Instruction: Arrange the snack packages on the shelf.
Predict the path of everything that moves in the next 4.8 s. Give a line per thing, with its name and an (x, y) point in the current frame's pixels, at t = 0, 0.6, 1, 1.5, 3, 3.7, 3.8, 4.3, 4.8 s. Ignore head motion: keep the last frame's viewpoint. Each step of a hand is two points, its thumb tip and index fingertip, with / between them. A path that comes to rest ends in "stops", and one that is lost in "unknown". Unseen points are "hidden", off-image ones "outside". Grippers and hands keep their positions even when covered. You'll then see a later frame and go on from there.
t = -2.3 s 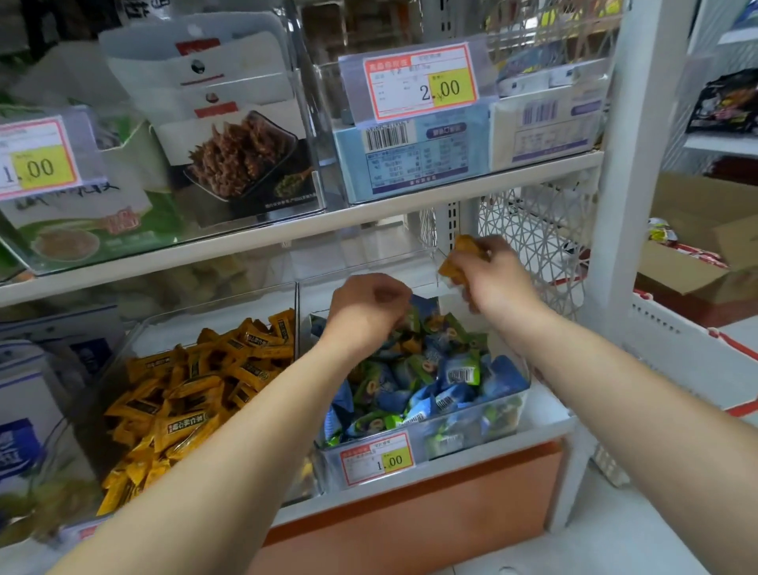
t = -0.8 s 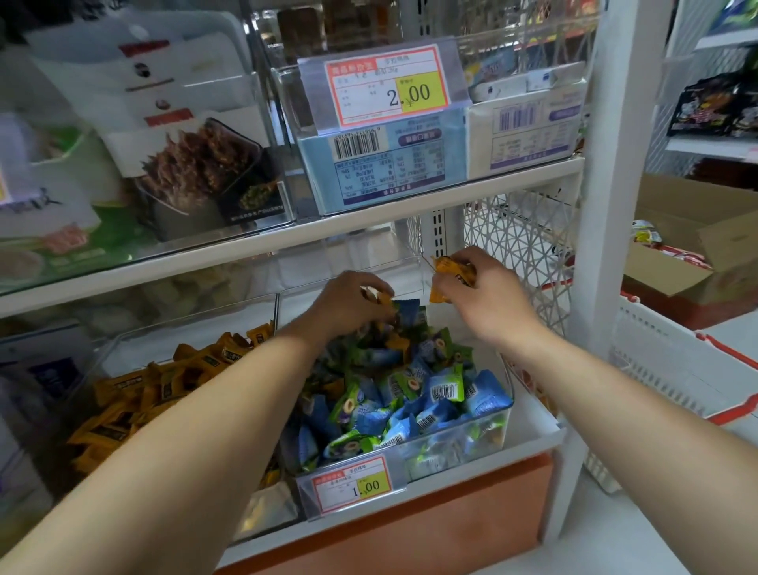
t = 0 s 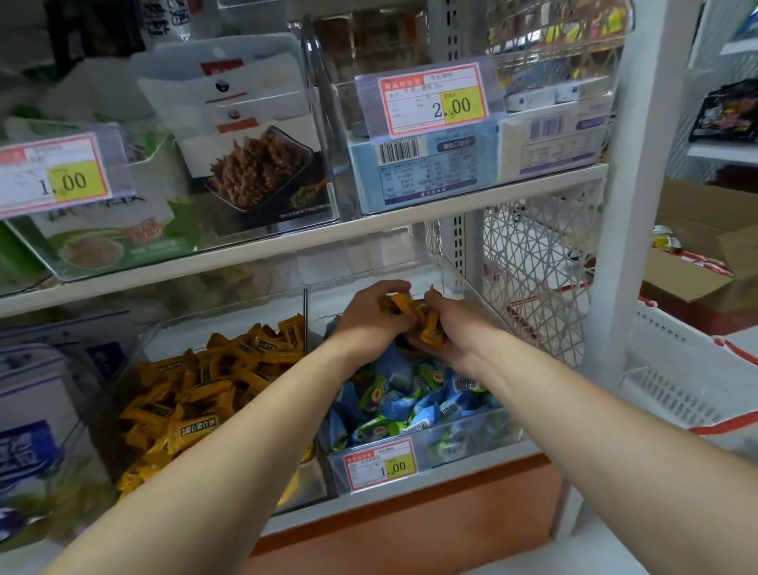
bunch of yellow snack packets: (426, 320) (270, 304) (224, 351) hidden hidden hidden hidden hidden hidden
yellow snack packet: (399, 303) (255, 313) (212, 361) hidden hidden hidden hidden hidden hidden
yellow snack packet: hidden hidden hidden hidden (330, 338) (301, 352) (300, 356) (295, 350) (277, 308)
yellow snack packet: hidden hidden hidden hidden hidden hidden hidden (390, 329) (304, 316)
left hand: (411, 320)/(412, 288) (288, 318)/(273, 281) (219, 368)/(213, 334) (324, 377)/(319, 340) (333, 347)/(327, 323) (304, 355)/(303, 340) (305, 358)/(302, 342) (303, 351)/(301, 340) (269, 310)/(275, 311)
right hand: (426, 295)/(416, 305) (275, 275)/(268, 302) (216, 340)/(243, 313) (364, 357)/(358, 336) (350, 310)/(349, 309) (376, 375)/(399, 367) (382, 374)/(394, 365) (396, 325)/(392, 312) (310, 314)/(305, 306)

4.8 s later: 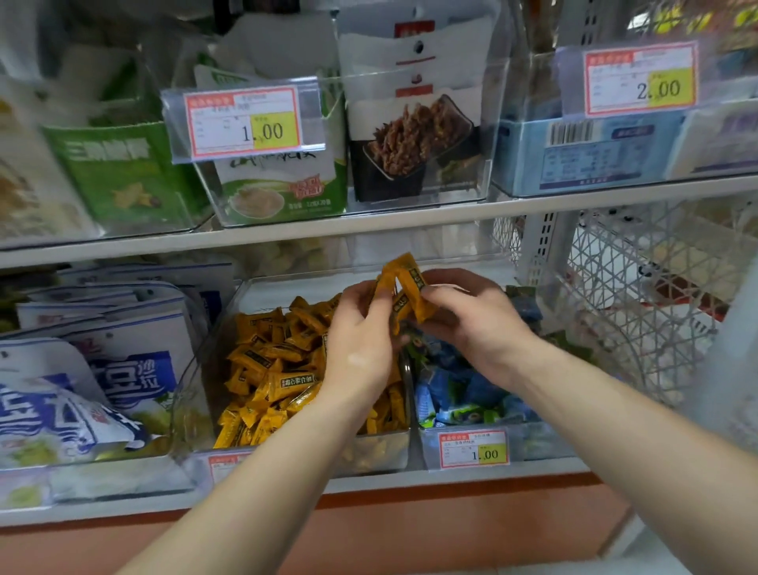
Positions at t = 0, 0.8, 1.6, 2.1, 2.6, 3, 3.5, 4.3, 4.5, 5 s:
bunch of yellow snack packets: hidden hidden (501, 371) (490, 347) (513, 294) (520, 290) (485, 297) (322, 292) hidden hidden
left hand: (384, 281)/(390, 282) (423, 327)/(418, 307) (480, 383)/(455, 373) (480, 379)/(455, 368) (508, 342)/(471, 281) (487, 292)/(486, 292) (515, 303)/(496, 298) (342, 293)/(321, 278) (351, 305)/(322, 265) (557, 354)/(544, 330)
right hand: (421, 291)/(416, 282) (493, 301)/(488, 299) (508, 407)/(472, 355) (489, 377)/(470, 339) (488, 318)/(487, 311) (488, 301)/(493, 296) (473, 324)/(492, 301) (344, 315)/(353, 279) (402, 321)/(406, 296) (586, 337)/(600, 305)

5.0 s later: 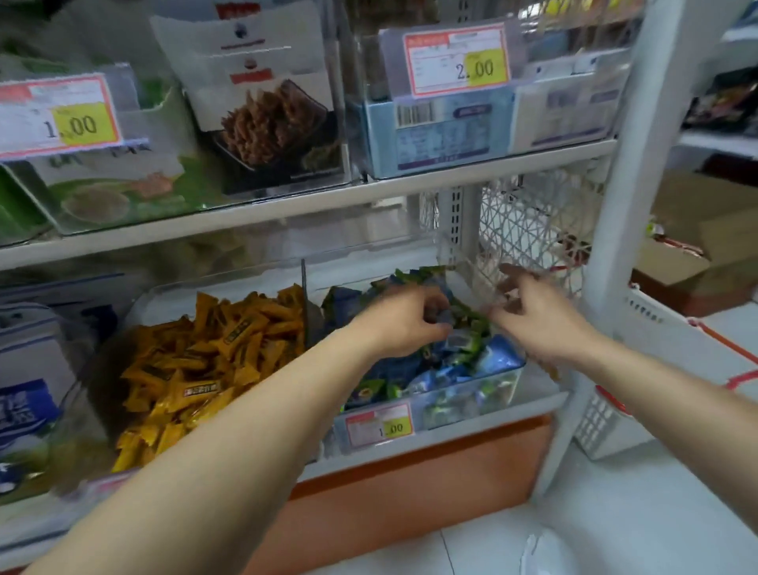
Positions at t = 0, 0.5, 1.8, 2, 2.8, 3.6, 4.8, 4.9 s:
yellow snack packet: hidden (442, 291) (497, 274) stops
bunch of yellow snack packets: hidden hidden (465, 341) (465, 341) (468, 341) (470, 325) (478, 321) (475, 316)
left hand: (454, 325)/(446, 304) (452, 284)/(451, 276) (409, 292)/(414, 294) (392, 287)/(397, 277) (453, 342)/(447, 333) (487, 347)/(471, 336) (498, 354)/(499, 341) (497, 347)/(496, 333)
right hand: (481, 306)/(493, 275) (466, 291)/(464, 254) (503, 279)/(495, 285) (502, 279)/(494, 287) (503, 279)/(500, 290) (501, 278)/(501, 290) (502, 279)/(498, 284) (502, 280)/(497, 285)

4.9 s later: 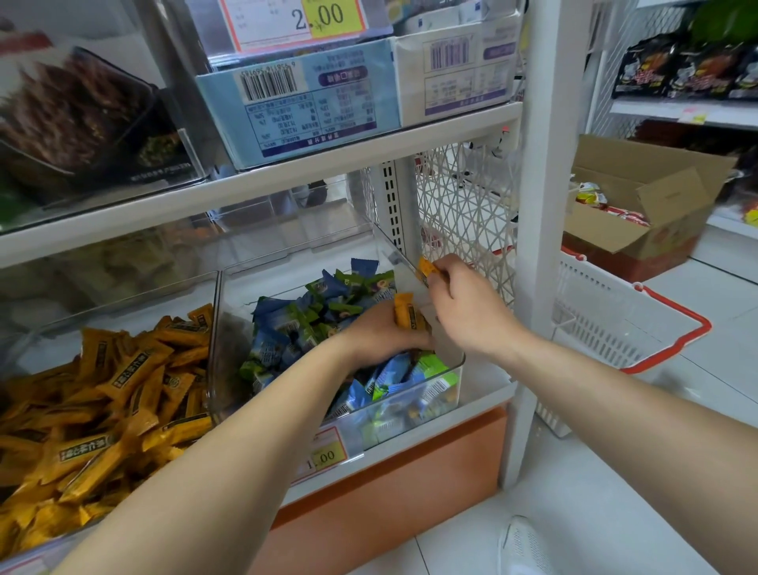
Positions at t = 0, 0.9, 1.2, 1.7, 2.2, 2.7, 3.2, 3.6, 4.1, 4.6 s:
yellow snack packet: (428, 268) (248, 285) (148, 325) hidden hidden hidden hidden hidden hidden hidden
bunch of yellow snack packets: (409, 314) (192, 293) (98, 334) hidden hidden hidden hidden hidden hidden hidden
bunch of yellow snack packets: hidden hidden hidden hidden hidden hidden (418, 365) (418, 365) (421, 362) (398, 313)
left hand: (437, 344)/(435, 329) (243, 314)/(227, 295) (140, 338)/(109, 307) (46, 395)/(63, 354) (146, 407)/(144, 353) (388, 359)/(392, 348) (420, 353)/(411, 336) (397, 301)/(403, 297) (438, 384)/(429, 359) (414, 320)/(409, 312)
right hand: (431, 271)/(428, 277) (242, 302)/(229, 301) (147, 332)/(147, 301) (148, 379)/(151, 342) (278, 398)/(281, 352) (444, 326)/(457, 294) (443, 341)/(440, 313) (440, 340)/(432, 314) stops

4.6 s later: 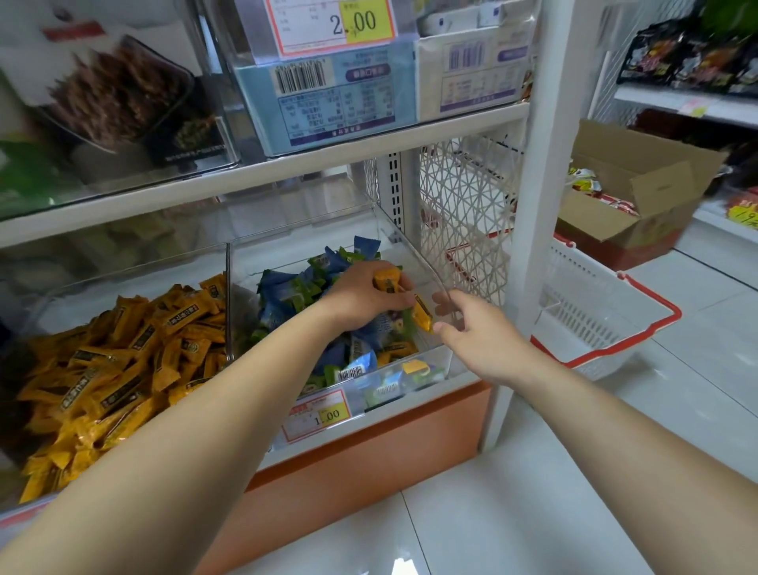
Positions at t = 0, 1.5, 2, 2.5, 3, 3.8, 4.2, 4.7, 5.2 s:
bunch of yellow snack packets: (400, 292) (259, 347) (262, 354) (268, 352) (264, 332) (147, 299) hidden hidden hidden
yellow snack packet: hidden hidden hidden hidden (363, 316) (178, 279) hidden hidden hidden
yellow snack packet: hidden hidden hidden hidden (340, 362) (340, 362) (340, 362) (320, 339) (297, 312)
left hand: (414, 299)/(409, 291) (297, 338)/(294, 333) (297, 344)/(294, 339) (302, 342)/(300, 338) (301, 328)/(291, 316) (178, 298)/(168, 284) (279, 354)/(283, 332) (329, 390)/(330, 372) (315, 321)/(309, 278)
right hand: (433, 322)/(433, 291) (369, 399)/(370, 343) (380, 404)/(373, 360) (378, 395)/(384, 363) (362, 328)/(352, 301) (346, 285)/(338, 273) (345, 352)/(354, 349) (358, 360)/(365, 354) (323, 320)/(318, 309)

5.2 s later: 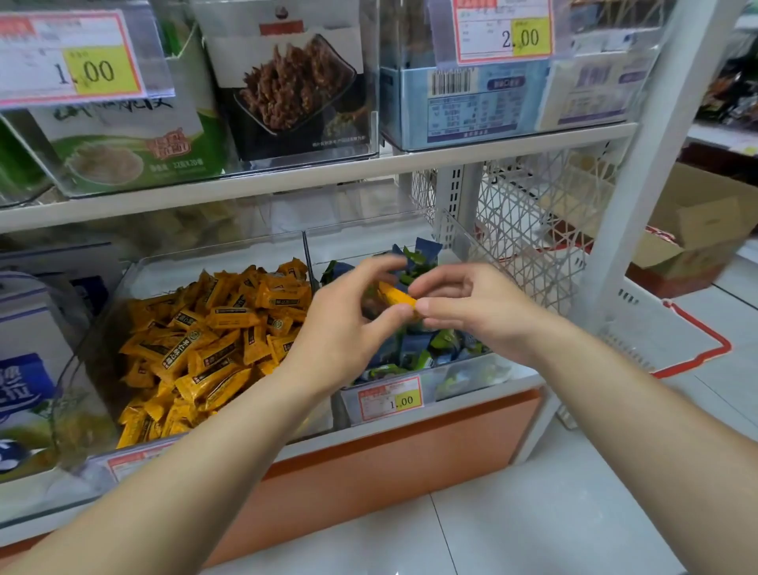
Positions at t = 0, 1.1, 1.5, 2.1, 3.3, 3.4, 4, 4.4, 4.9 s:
yellow snack packet: (399, 296) (317, 297) (344, 278) hidden hidden hidden hidden hidden hidden
yellow snack packet: hidden (415, 299) (361, 285) hidden hidden hidden hidden hidden hidden
yellow snack packet: hidden hidden hidden hidden hidden hidden hidden (436, 301) (285, 274)
left hand: (411, 307)/(408, 266) (331, 285)/(323, 285) (332, 258)/(342, 261) (316, 288)/(310, 263) (419, 382)/(407, 351) (424, 337)/(406, 307) (400, 334)/(404, 312) (397, 327)/(398, 306) (288, 269)/(270, 243)
right hand: (413, 307)/(412, 296) (419, 291)/(415, 289) (378, 260)/(372, 260) (418, 324)/(401, 323) (430, 319)/(432, 292) (430, 292)/(433, 269) (425, 331)/(409, 326) (425, 307)/(421, 290) (390, 296)/(386, 287)

